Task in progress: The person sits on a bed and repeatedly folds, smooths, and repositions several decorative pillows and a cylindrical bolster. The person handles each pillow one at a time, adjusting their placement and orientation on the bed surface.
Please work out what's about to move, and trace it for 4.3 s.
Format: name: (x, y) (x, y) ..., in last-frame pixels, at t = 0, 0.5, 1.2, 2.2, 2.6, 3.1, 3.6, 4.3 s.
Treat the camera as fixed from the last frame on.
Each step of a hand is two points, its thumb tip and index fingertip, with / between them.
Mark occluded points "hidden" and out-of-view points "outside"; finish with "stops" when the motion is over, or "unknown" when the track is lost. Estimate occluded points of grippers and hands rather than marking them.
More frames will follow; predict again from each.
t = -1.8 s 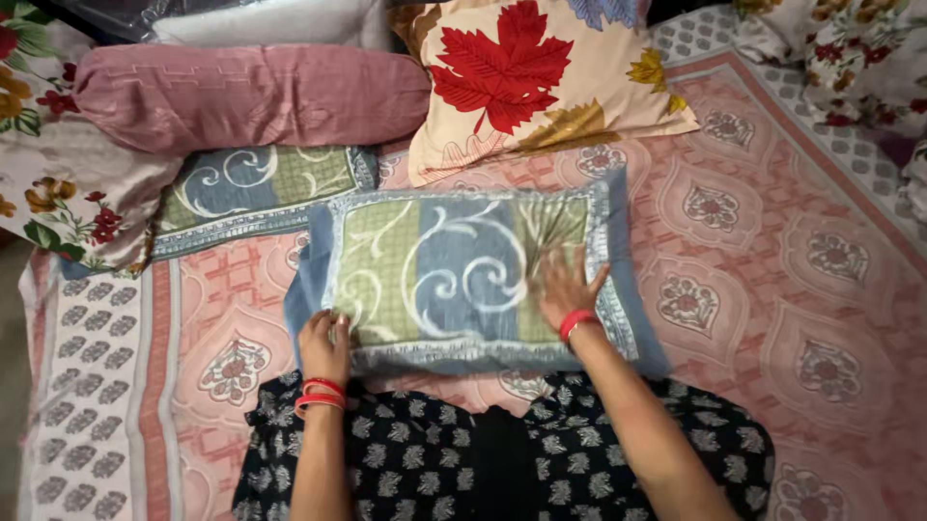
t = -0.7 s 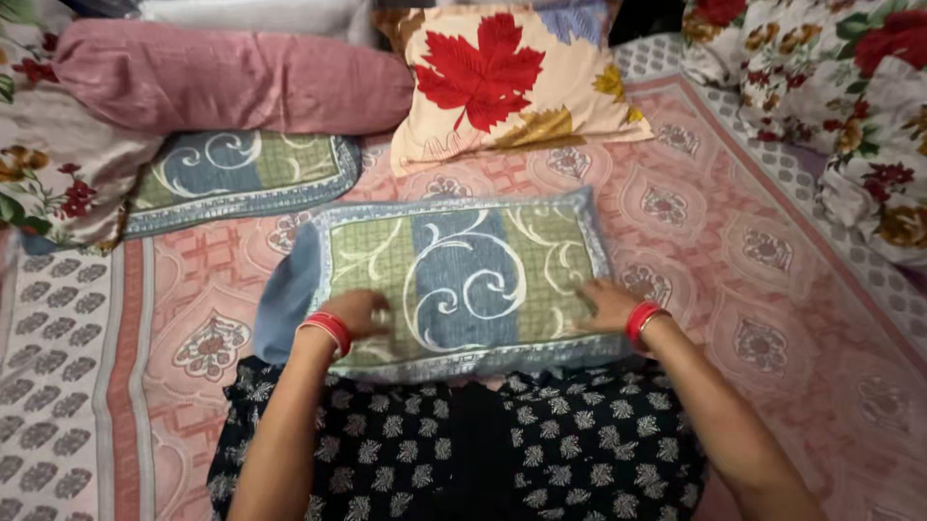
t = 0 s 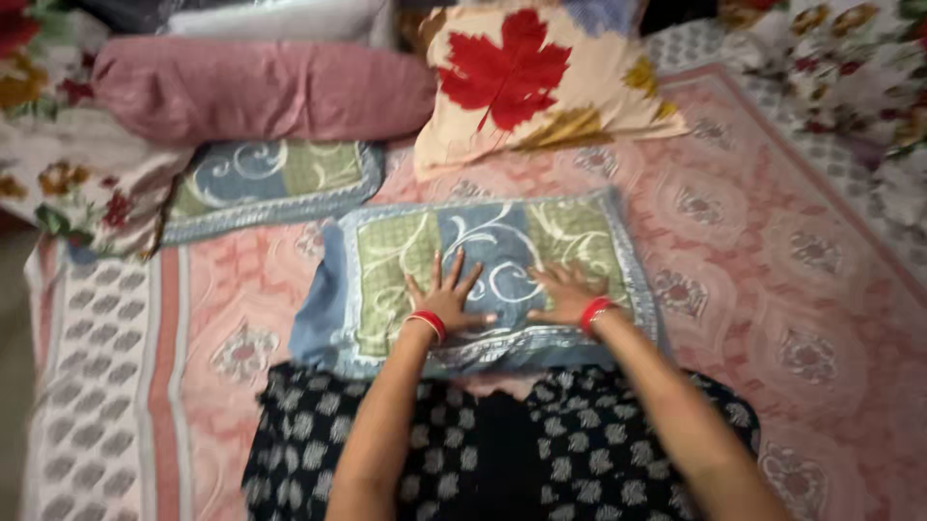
blue and green swirl-patterned pillow: (481, 284) (484, 276) (522, 230) (540, 32) stops
pink cylindrical bolster: (265, 91) (265, 91) (265, 91) (265, 91) (265, 91) (232, 60) (241, 89) (455, 300)
left hand: (493, 325)/(478, 266) (394, 288)/(324, 292) (396, 217)/(386, 195) (366, 317)/(372, 308) (338, 276)/(345, 269) (385, 279)/(391, 278) (367, 270)/(360, 264) (496, 375)/(497, 350)
right hand: (530, 318)/(533, 270) (612, 292)/(654, 272) (730, 210)/(763, 181) (503, 330)/(509, 296) (500, 331)/(505, 294) (362, 122)/(354, 61) (331, 135)/(324, 114) (486, 318)/(468, 297)

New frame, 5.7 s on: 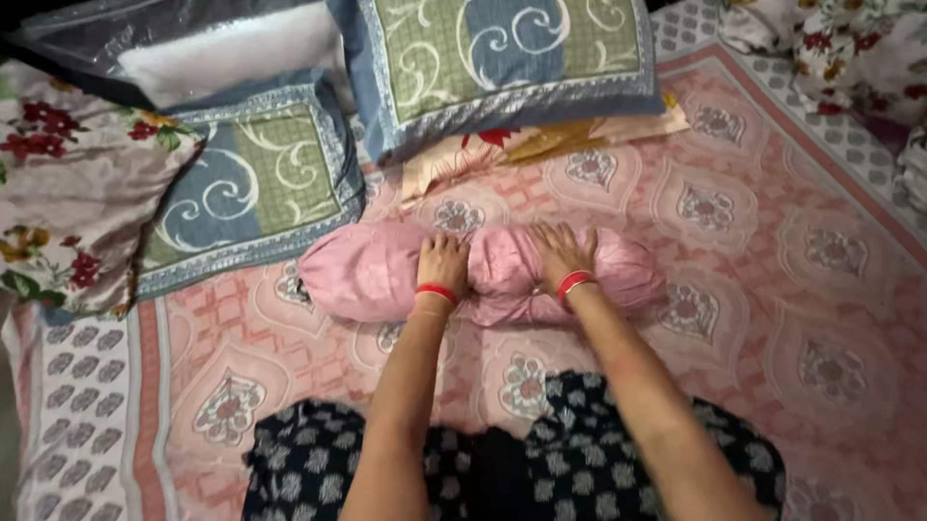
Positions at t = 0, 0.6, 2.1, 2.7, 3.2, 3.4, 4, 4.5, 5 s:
pink cylindrical bolster: (481, 272) (506, 367) (486, 376) (489, 327) (489, 339) (470, 327) (465, 327) (486, 373) (472, 356)
left hand: (471, 282)/(463, 248) (514, 431)/(502, 430) (479, 391)/(464, 323) (484, 366)/(472, 351) (558, 307)/(531, 274) (538, 277)/(517, 252) (534, 276)/(505, 254) (548, 364)/(529, 349) (545, 380)/(518, 336)
right hand: (536, 293)/(531, 225) (502, 335)/(510, 311) (585, 384)/(590, 312) (589, 347)/(605, 322) (583, 301)/(594, 268) (565, 274)/(574, 246) (549, 271)/(564, 257) (577, 343)/(585, 340) (541, 336)/(538, 303)

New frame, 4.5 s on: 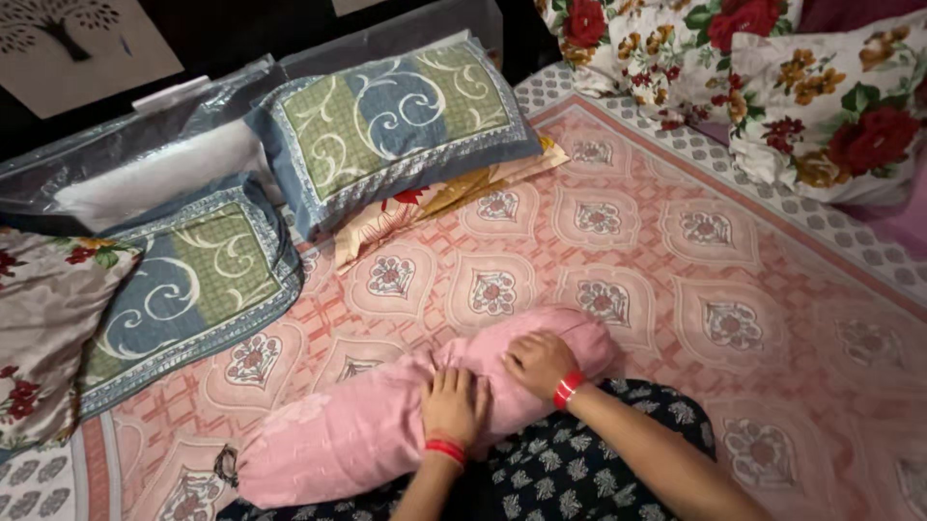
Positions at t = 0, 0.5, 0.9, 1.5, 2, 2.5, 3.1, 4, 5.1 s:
pink cylindrical bolster: (432, 405) (417, 393) (416, 353) (421, 373) (428, 391) (411, 366) (421, 351) (443, 418) (435, 382)
left hand: (484, 383)/(466, 374) (486, 399)/(455, 365) (451, 315)/(434, 299) (475, 365)/(452, 347) (378, 411)/(349, 379) (348, 352)/(330, 343) (352, 339)/(331, 339) (365, 423)/(343, 411) (370, 359)/(337, 355)
right hand: (505, 358)/(513, 355) (475, 361)/(467, 332) (452, 296)/(465, 291) (468, 339)/(471, 313) (449, 409)/(447, 370) (401, 356)/(404, 321) (393, 342)/(402, 314) (431, 471)/(433, 390) (418, 423)/(405, 343)

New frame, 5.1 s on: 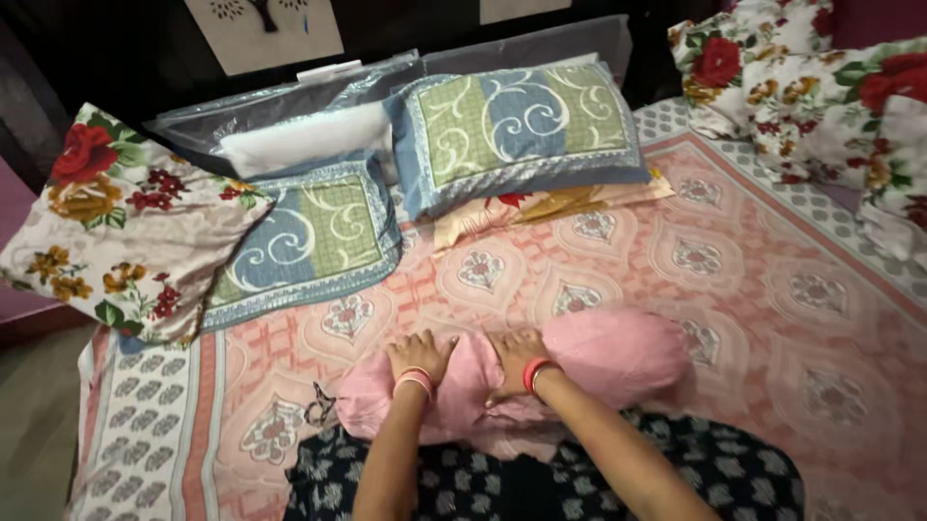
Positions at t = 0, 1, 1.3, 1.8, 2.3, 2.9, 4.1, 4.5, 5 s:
pink cylindrical bolster: (510, 376) (532, 349) (550, 372) (550, 364) (546, 352) (567, 389) (547, 336) (576, 383) (550, 367)
left hand: (456, 340)/(424, 330) (491, 368)/(463, 377) (491, 343)/(476, 339) (516, 366)/(501, 338) (502, 314)/(479, 304) (529, 411)/(506, 390) (386, 375)/(378, 368) (399, 383)/(393, 376) (337, 406)/(345, 392)
right hand: (490, 409)/(489, 333) (633, 339)/(618, 328) (579, 356)/(586, 335) (521, 347)/(516, 326) (510, 320)/(514, 307) (538, 387)/(546, 377) (464, 323)/(476, 323) (493, 380)/(507, 393) (426, 404)/(426, 366)

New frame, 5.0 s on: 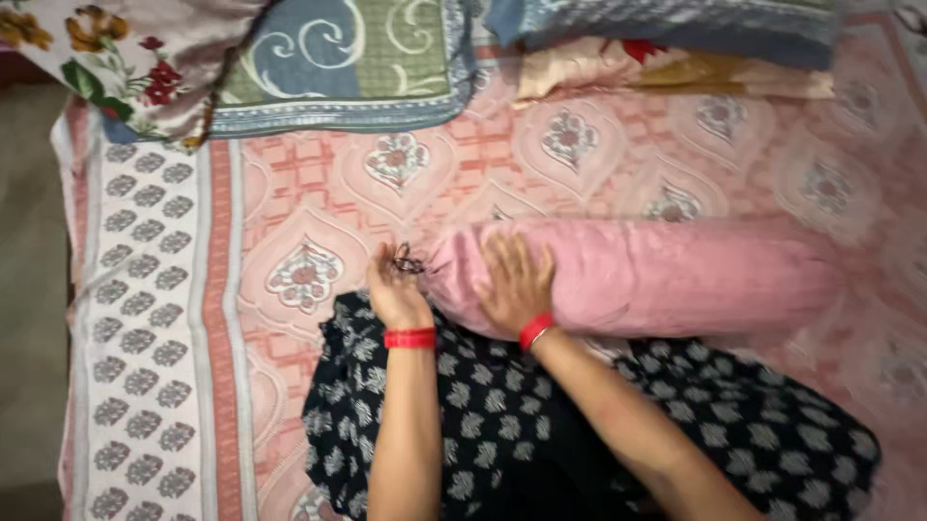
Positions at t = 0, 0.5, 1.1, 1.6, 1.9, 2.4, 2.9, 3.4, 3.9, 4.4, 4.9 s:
pink cylindrical bolster: (634, 278) (633, 231) (631, 278) (709, 324) (747, 352) (763, 340) (747, 333) (751, 337) (740, 331) stops
left hand: (373, 259)/(383, 243) (358, 254)/(350, 245) (408, 242)/(429, 240) (462, 281)/(486, 286) (545, 301)/(572, 295) (609, 350)/(597, 328) (569, 315)/(560, 307) (586, 354)/(593, 345) (566, 304)/(558, 294) (574, 351)/(574, 335) (580, 376)/(595, 339)
right hand: (477, 282)/(486, 239) (487, 199)/(492, 173) (505, 310)/(513, 287) (534, 365)/(592, 312) (640, 333)/(655, 328) (645, 314)/(661, 312) (637, 327)/(650, 325) (632, 328)/(644, 327) (615, 349)/(627, 347) (622, 334)/(637, 331) (628, 337)/(634, 329)

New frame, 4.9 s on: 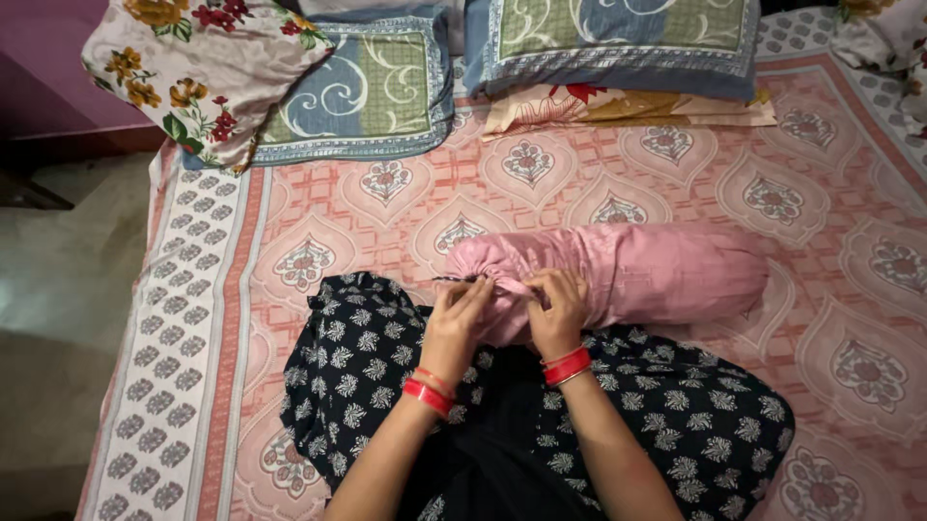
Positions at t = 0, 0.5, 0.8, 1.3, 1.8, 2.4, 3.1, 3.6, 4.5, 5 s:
pink cylindrical bolster: (608, 278) (612, 281) (598, 274) (567, 265) (547, 309) (493, 275) (494, 275) (481, 268) (511, 279) (614, 266)
left hand: (483, 319)/(487, 283) (476, 278)/(476, 254) (432, 222)/(437, 212) (444, 231)/(433, 208) (560, 317)/(555, 273) (485, 300)/(491, 279) (564, 262)/(558, 238) (587, 254)/(583, 233) (549, 327)/(567, 292) (695, 303)/(708, 265)
right hand: (529, 294)/(530, 284) (512, 298)/(522, 293) (511, 304)/(517, 298) (574, 265)/(590, 240) (576, 319)/(574, 330) (685, 309)/(695, 253) (648, 265)/(657, 217) (634, 278)/(653, 243) (766, 275)/(758, 255) (864, 315)/(837, 282)

